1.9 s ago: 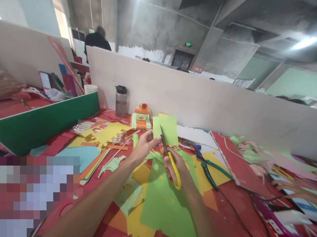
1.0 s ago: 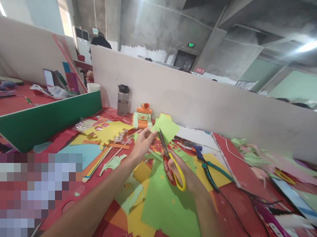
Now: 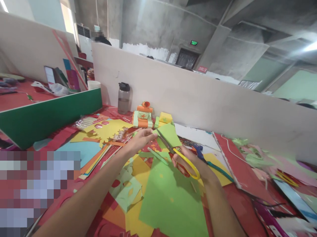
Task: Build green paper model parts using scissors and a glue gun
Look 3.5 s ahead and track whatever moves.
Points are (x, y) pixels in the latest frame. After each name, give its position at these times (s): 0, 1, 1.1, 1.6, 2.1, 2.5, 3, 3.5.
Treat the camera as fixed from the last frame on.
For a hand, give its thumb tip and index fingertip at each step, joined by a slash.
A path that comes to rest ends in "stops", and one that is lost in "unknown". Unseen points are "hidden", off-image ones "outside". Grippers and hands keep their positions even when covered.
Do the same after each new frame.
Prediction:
yellow and red handled scissors: (176, 153) (170, 152) (170, 152) (170, 156) (172, 155) (172, 154) stops
small green paper sheet: (169, 136) (165, 135) (165, 136) (160, 143) (159, 138) (158, 132) (159, 133) (164, 134)
left hand: (160, 134)/(155, 139) (158, 130)/(154, 134) (157, 130)/(154, 134) (153, 126)/(155, 131) (153, 128)/(151, 132) (151, 126)/(151, 129) (151, 124)/(149, 126) (155, 126)/(151, 128)
right hand: (171, 155)/(171, 155) (165, 154)/(167, 155) (165, 154)/(167, 156) (165, 161)/(166, 156) (168, 158)/(168, 152) (168, 156)/(166, 152) (168, 155)/(167, 151) (167, 155)/(169, 155)

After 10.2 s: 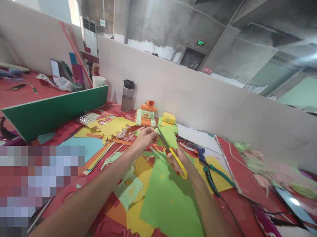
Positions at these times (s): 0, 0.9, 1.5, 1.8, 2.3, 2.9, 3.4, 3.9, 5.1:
small green paper sheet: (168, 137) (169, 137) (172, 133) (172, 131) (171, 130) (171, 130) (171, 131) (171, 132) (173, 140)
left hand: (162, 131)/(155, 134) (161, 132)/(157, 135) (161, 131)/(158, 136) (162, 133)/(160, 137) (162, 133)/(159, 137) (162, 133)/(160, 137) (162, 133)/(158, 138) (162, 134)/(157, 139) (162, 140)/(157, 144)
right hand: (164, 156)/(166, 151) (164, 156)/(168, 153) (166, 153)/(167, 148) (169, 152)/(170, 153) (164, 152)/(167, 147) (163, 152)/(165, 143) (164, 153)/(167, 141) (167, 154)/(169, 141) unknown

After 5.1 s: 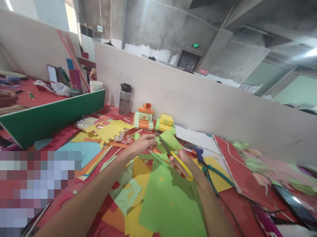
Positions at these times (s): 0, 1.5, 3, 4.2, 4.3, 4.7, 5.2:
yellow and red handled scissors: hidden (185, 144) (188, 116) (185, 128) stops
small green paper sheet: (169, 142) hidden (150, 149) stops
tiny green paper cutout: hidden (171, 143) (172, 114) stops
left hand: (159, 142)/(154, 146) (171, 147)/(168, 144) (172, 116)/(168, 117) stops

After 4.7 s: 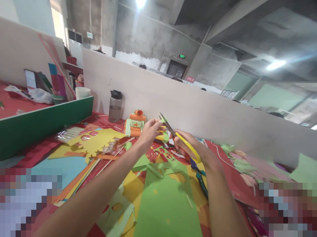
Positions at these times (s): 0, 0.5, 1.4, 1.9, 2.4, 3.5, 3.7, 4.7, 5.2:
yellow and red handled scissors: (177, 136) (177, 136) (177, 135) (176, 133) (175, 133) (185, 125) (189, 124) (176, 135) (175, 134)
tiny green paper cutout: (163, 121) (163, 121) (162, 120) (162, 119) (162, 119) (171, 133) (171, 132) (160, 119) (162, 120)
left hand: (165, 122)/(161, 125) (165, 122)/(160, 124) (166, 120)/(161, 124) (167, 120)/(160, 124) (166, 120)/(160, 123) (173, 132)/(167, 135) (176, 133)/(169, 135) (163, 121)/(159, 123) (164, 123)/(161, 123)
right hand: (172, 139)/(175, 144) (171, 139)/(172, 141) (175, 137)/(170, 139) (173, 135)/(169, 137) (172, 134)/(168, 138) (173, 131)/(178, 125) (175, 128)/(182, 123) (169, 140)/(173, 142) (169, 136)/(171, 140)

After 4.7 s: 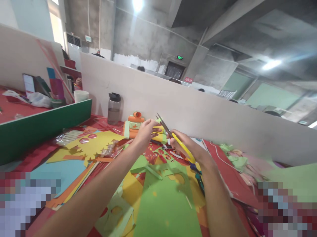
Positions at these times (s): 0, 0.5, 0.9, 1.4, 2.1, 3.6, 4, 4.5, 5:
right hand: (167, 141)/(171, 143) (166, 138)/(168, 141) (166, 139)/(169, 141) (167, 135)/(166, 138) (167, 136)/(168, 142) (167, 136)/(168, 143) (170, 135)/(166, 141) (169, 136)/(166, 140) (168, 137)/(167, 142)

